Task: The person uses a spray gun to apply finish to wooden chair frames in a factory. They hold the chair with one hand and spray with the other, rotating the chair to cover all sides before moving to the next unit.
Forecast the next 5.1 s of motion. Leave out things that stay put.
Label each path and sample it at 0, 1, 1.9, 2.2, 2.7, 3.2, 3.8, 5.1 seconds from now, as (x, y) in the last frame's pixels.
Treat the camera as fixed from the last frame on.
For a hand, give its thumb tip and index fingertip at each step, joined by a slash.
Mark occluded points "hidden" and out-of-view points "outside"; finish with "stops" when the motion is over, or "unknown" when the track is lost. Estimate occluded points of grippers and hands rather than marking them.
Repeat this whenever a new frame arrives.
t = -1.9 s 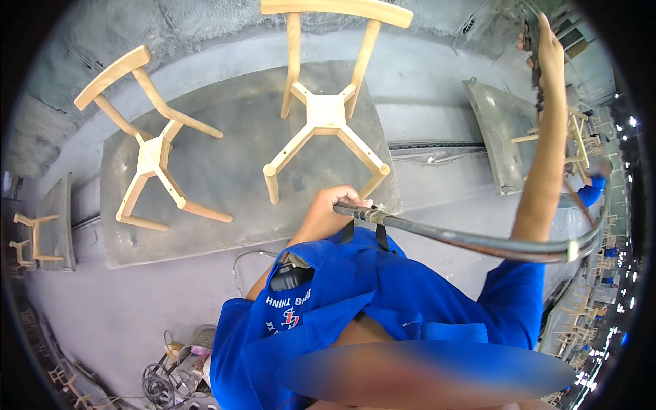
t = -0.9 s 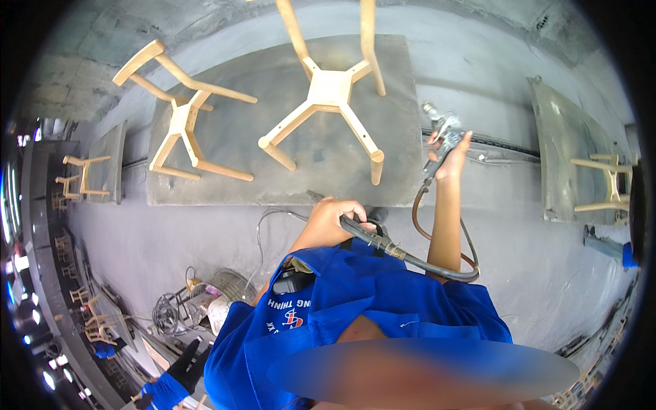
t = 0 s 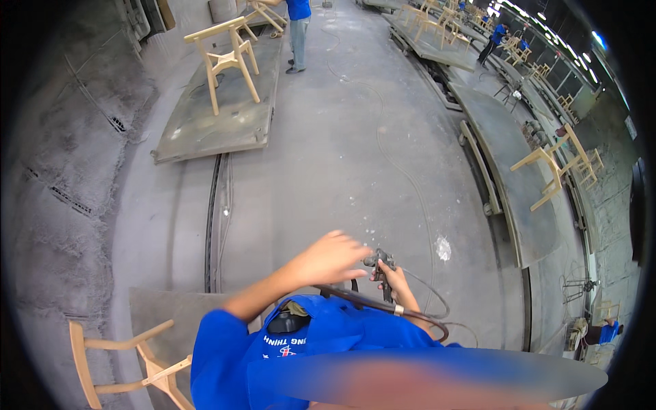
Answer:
metal spray gun: (382, 266) hidden (408, 102) (387, 84) (367, 68) (311, 49) (294, 36) (259, 50)
grey and brown spray hose: (379, 305) hidden (394, 131) (382, 111) (351, 80) (315, 55) (295, 46) (274, 58)
left hand: (363, 280)/(367, 261) (475, 137)/(486, 136) (333, 132)/(330, 136) (341, 109)/(337, 112) (321, 69)/(319, 71) (245, 49)/(243, 51) (236, 27)/(216, 38) (205, 31)/(192, 47)

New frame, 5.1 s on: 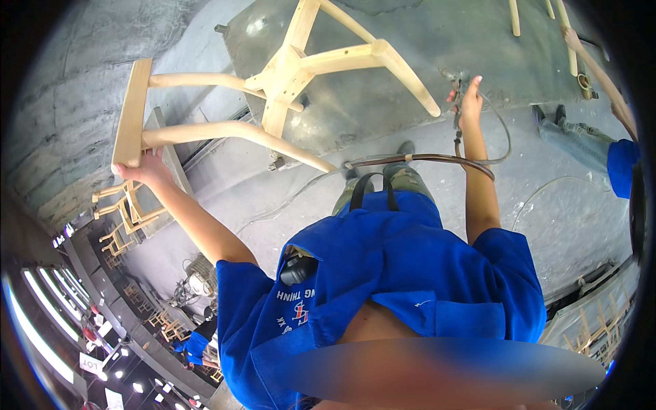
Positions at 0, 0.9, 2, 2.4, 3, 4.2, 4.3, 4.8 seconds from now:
metal spray gun: (458, 90) (478, 204) (368, 198) (366, 201) (355, 185) (326, 122) (331, 126) (343, 92)
light wooden chair frame: (284, 74) (272, 55) (260, 96) (256, 112) (264, 87) (252, 97) (253, 92) (257, 75)
grey and brown spray hose: (408, 158) (393, 247) (345, 258) (348, 255) (331, 274) (314, 175) (317, 171) (309, 169)
left hand: (114, 167)/(126, 135) (103, 105)/(117, 93) unknown
right hand: (478, 76)/(454, 85) (499, 209)/(473, 194) (392, 196)/(361, 196) (388, 194)/(359, 193) (374, 201)/(356, 175) (347, 112)/(323, 122) (349, 116)/(328, 127) (362, 96)/(339, 95)

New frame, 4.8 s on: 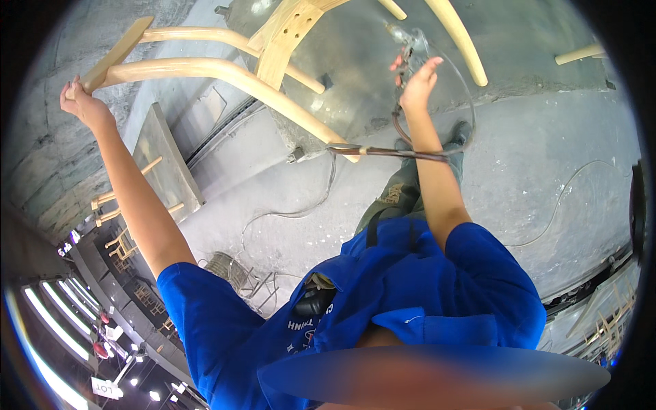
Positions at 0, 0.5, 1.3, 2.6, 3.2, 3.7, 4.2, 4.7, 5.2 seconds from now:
metal spray gun: (413, 51) (465, 112) hidden (500, 39) (399, 54) (363, 66) (331, 16) (324, 32) (382, 27)
light wooden chair frame: (289, 29) (285, 20) outside outside (245, 24) (241, 41) (230, 16) (223, 15) (218, 5)
grey and brown spray hose: (367, 151) (420, 165) (547, 291) (484, 144) (420, 156) (369, 147) (358, 128) (367, 140) (365, 148)
left hand: (78, 83)/(68, 87) (80, 115)/(70, 119) outside (294, 74)/(230, 79) (329, 94)/(288, 100) (300, 77)/(265, 83) (287, 76)/(257, 82) (282, 79)/(252, 85) (267, 77)/(240, 84)
right hand: (441, 57)/(404, 56) (481, 110)/(458, 114) unknown

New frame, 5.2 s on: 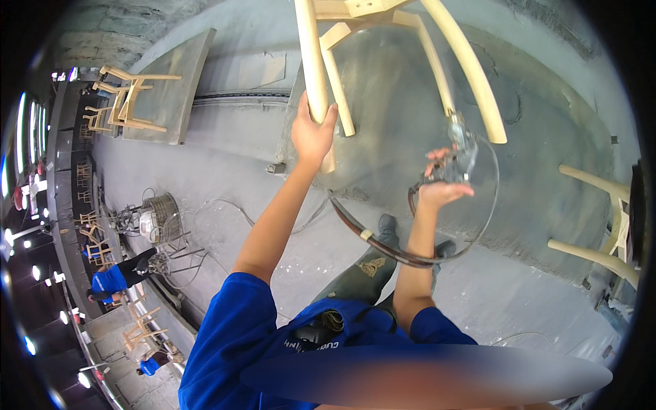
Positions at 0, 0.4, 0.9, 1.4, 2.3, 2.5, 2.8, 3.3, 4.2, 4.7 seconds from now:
metal spray gun: (460, 154) (421, 165) (454, 104) outside (583, 281) (530, 321) (562, 359) (497, 276) (389, 293) (416, 318)
light wooden chair frame: (361, 10) (348, 11) (343, 33) (337, 36) (378, 90) (394, 85) (401, 96) (393, 100) stops
grey and brown spray hose: (366, 236) (363, 279) (338, 299) (297, 303) (424, 344) (424, 353) (419, 386) (431, 353) (328, 404) outside
left hand: (335, 107)/(307, 90) (338, 122)/(309, 107) (334, 163)/(313, 146) (336, 167)/(316, 149) (358, 212)/(344, 206) (358, 182)/(345, 174) (374, 184)/(358, 171) (326, 287)/(333, 299) (256, 270)/(274, 277) (242, 269)/(263, 276)
right hand: (474, 193)/(453, 144) (450, 201)/(420, 158) (509, 166)/(447, 77) (221, 18)/outside (605, 308)/(586, 257) (562, 345)/(538, 300) (564, 396)/(560, 338) (526, 279)/(499, 268) (376, 302)/(396, 295) (400, 309)/(406, 308)

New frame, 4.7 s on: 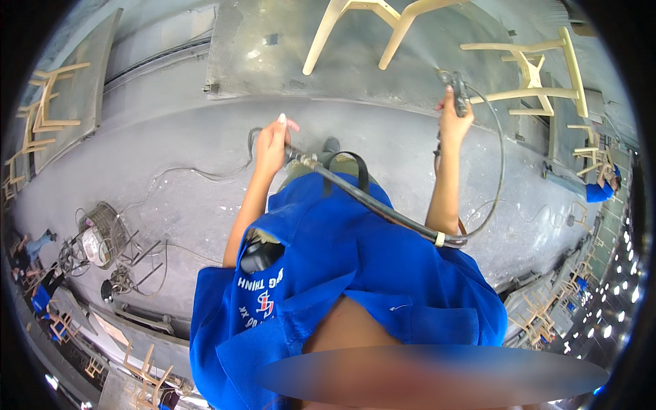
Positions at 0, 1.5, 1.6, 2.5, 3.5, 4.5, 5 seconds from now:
metal spray gun: (457, 90) (497, 56) (513, 62) (401, 170) (558, 144) (468, 121) (458, 89)
light wooden chair frame: (369, 8) (369, 8) (369, 8) outside (366, 6) stops
grey and brown spray hose: (440, 239) (407, 325) (402, 332) (372, 216) (524, 211) (460, 208) (465, 241)
left hand: (282, 117)/(296, 131) (266, 105)/(287, 128) (264, 103)/(286, 126) outside (436, 107)/(428, 96) (409, 165)/(396, 163) (382, 203)/(374, 210)
right hand: (446, 86)/(445, 92) (480, 59)/(465, 56) (497, 57)/(483, 57) (412, 179)/(403, 171) (564, 166)/(553, 143) (470, 113)/(458, 120) (454, 100)/(462, 93)

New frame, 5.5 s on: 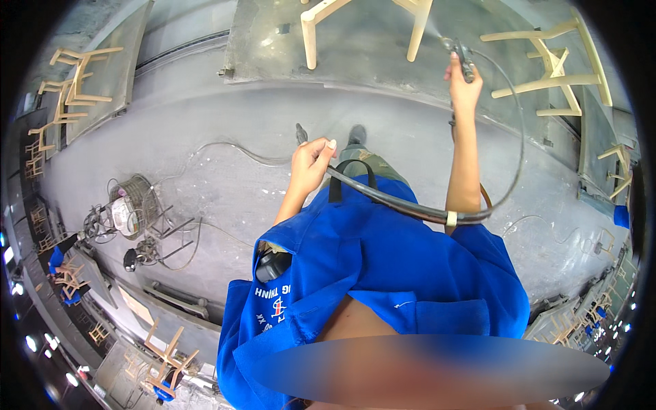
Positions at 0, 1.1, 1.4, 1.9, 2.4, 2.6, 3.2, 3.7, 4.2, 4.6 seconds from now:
metal spray gun: (461, 59) (369, 59) (353, 28) (382, 48) (386, 73) (400, 69) outside (406, 83) (454, 143) (525, 145)
light wooden chair frame: (348, 5) (348, 5) (348, 5) (348, 5) (348, 5) (348, 5) outside outside outside outside
grey and brown spray hose: (451, 218) (363, 127) (331, 91) (329, 95) (327, 104) (351, 120) (345, 62) (372, 122) (414, 145) (459, 134)
left hand: (334, 143)/(332, 156) (313, 79)/(311, 88) (283, 62)/(281, 69) (295, 57)/(294, 60) (287, 52)/(289, 56) (300, 54)/(305, 56) (316, 9)/(303, 29) (317, 28)/(306, 46) (377, 52)/(373, 68) (445, 51)/(435, 58)
right hand: (450, 54)/(449, 62) (377, 52)/(365, 57) (365, 27)/(350, 26) (400, 57)/(379, 43) (405, 80)/(389, 68) (402, 63)/(394, 68) outside (393, 86)/(398, 92) (455, 142)/(445, 145) (546, 164)/(518, 136)

